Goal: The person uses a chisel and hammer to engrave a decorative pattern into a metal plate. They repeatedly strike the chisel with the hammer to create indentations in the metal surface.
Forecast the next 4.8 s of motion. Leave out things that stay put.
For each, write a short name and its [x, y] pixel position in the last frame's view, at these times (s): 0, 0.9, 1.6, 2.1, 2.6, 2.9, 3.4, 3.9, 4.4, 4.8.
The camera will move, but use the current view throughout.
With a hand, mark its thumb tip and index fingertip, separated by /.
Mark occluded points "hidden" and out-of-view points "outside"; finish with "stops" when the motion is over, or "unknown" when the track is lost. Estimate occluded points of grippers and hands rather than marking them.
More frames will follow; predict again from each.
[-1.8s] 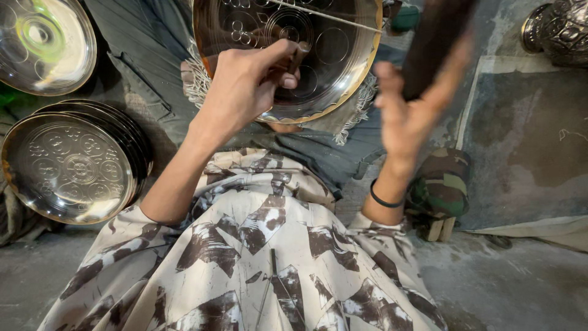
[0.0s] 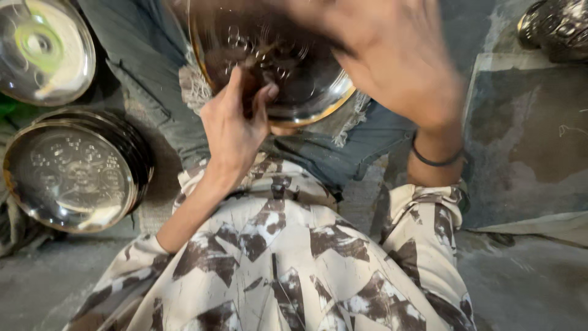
dark wooden hammer stick: [289, 14] [392, 26] [377, 27] [367, 27] [378, 61] [402, 81] [432, 80] [360, 41] [284, 34] [341, 34]
small metal chisel: [250, 83] [270, 60] [275, 65] [299, 69] [317, 90] [321, 99] [289, 71] [274, 69] [281, 68] [305, 64]
left hand: [265, 89]/[256, 74] [270, 81]/[267, 67] [276, 84]/[271, 73] [281, 93]/[295, 69] [290, 107]/[313, 82] [288, 109]/[306, 100] [290, 84]/[298, 58] [277, 87]/[272, 65] [282, 87]/[281, 62] [291, 85]/[300, 65]
right hand: [339, 51]/[287, 9] [340, 35]/[357, 16] unknown

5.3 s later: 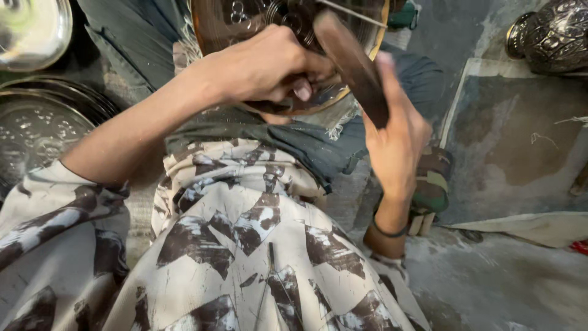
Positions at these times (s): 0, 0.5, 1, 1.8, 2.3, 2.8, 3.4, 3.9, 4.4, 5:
dark wooden hammer stick: [354, 67] [424, 92] [355, 85] [365, 39] [399, 81] [405, 91] [318, 34] [374, 15] [290, 6] [321, 26]
small metal chisel: [317, 80] [327, 86] [323, 95] [300, 54] [324, 78] [320, 79] [279, 53] [271, 41] [269, 42] [292, 50]
left hand: [298, 88]/[309, 78] [288, 85]/[318, 79] [292, 87]/[335, 84] [279, 73]/[294, 56] [292, 83]/[318, 71] [291, 84]/[315, 73] [266, 69]/[288, 40] [264, 68]/[269, 44] [268, 64]/[269, 39] [279, 69]/[288, 53]
right hand: [360, 98]/[396, 60] [373, 120]/[427, 101] [357, 109]/[407, 84] [356, 82]/[375, 40] [358, 112]/[396, 90] [355, 106]/[399, 80] [357, 74]/[356, 25] [344, 12]/outside [338, 21]/outside [354, 51]/outside

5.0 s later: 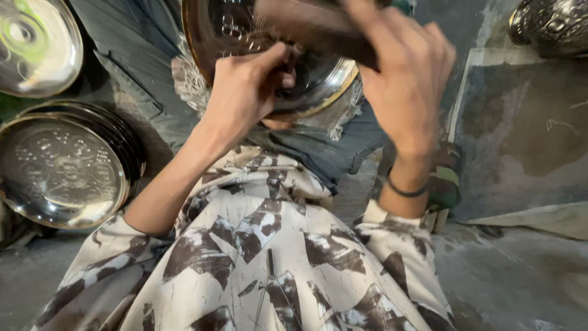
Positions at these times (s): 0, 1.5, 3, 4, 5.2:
dark wooden hammer stick: [317, 30] [372, 74] [296, 4] [259, 4] [420, 80]
small metal chisel: [291, 57] [308, 76] [247, 57] [252, 54] [316, 80]
left hand: [281, 76]/[288, 60] [266, 83]/[288, 74] [257, 75]/[248, 56] [258, 70]/[254, 60] [280, 81]/[306, 74]
right hand: [353, 52]/[354, 1] [361, 107]/[400, 73] [329, 29]/outside [332, 30]/outside [358, 101]/[401, 77]

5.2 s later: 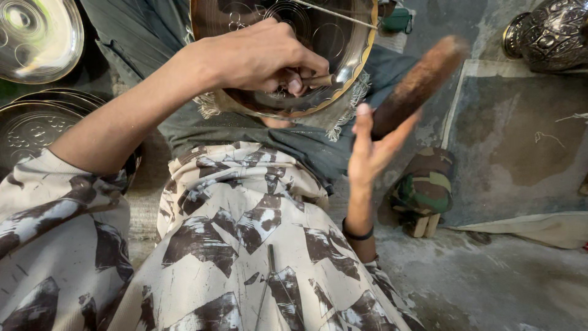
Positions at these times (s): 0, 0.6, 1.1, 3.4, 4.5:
dark wooden hammer stick: [416, 87] [351, 47] [414, 45] [290, 24] [416, 93]
small metal chisel: [315, 82] [303, 68] [300, 55] [263, 54] [320, 75]
left hand: [279, 82]/[306, 76] [271, 80]/[304, 60] [285, 72]/[298, 50] [266, 73]/[266, 48] [289, 77]/[325, 69]
right hand: [355, 105]/[398, 84] [362, 81]/[401, 36] [383, 58]/[418, 30] [353, 43]/outside [371, 102]/[397, 86]

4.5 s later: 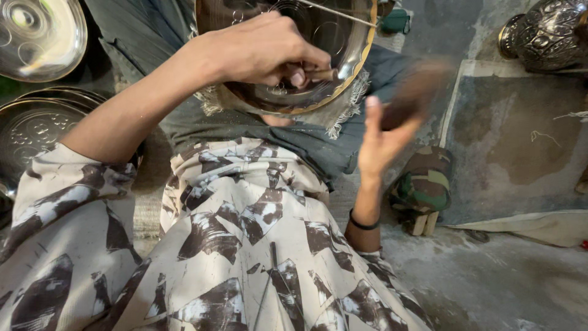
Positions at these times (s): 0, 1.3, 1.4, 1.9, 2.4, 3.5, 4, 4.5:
dark wooden hammer stick: [413, 94] [366, 19] [342, 38] [318, 16] [426, 48] [278, 23] outside [354, 9]
small metal chisel: [319, 75] [296, 42] [286, 43] [264, 44] [265, 44] [257, 54] [265, 39] [289, 44]
left hand: [289, 78]/[324, 69] [270, 65]/[291, 41] [265, 68]/[289, 40] [264, 64]/[262, 43] [274, 56]/[264, 29] [265, 55]/[259, 32] [260, 65]/[267, 33] [262, 69]/[286, 45]
right hand: [369, 103]/[395, 87] [364, 54]/[370, 7] [367, 46]/[375, 7] [351, 39]/outside [390, 58]/[422, 50] [329, 37]/outside [344, 29]/outside [356, 45]/outside

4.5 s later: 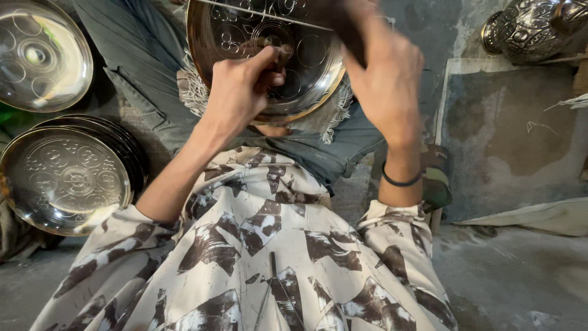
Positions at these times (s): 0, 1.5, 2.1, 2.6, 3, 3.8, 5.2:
dark wooden hammer stick: [340, 20] [388, 28] [405, 79] [412, 45] [335, 40] [357, 46] [413, 57]
small metal chisel: [282, 58] hidden [293, 42] [307, 52] [300, 54] [305, 54] [297, 66]
left hand: [258, 84]/[280, 59] [184, 1]/[194, 7] [287, 64]/[294, 44] [266, 71]/[306, 37] [272, 70]/[303, 43] [268, 70]/[302, 42] [282, 83]/[299, 64]
right hand: [346, 53]/[342, 9] [357, 48]/[376, 32] [363, 78]/[385, 75] [373, 65]/[432, 36] [353, 60]/[373, 18] [334, 77]/[359, 39] [367, 89]/[407, 66]

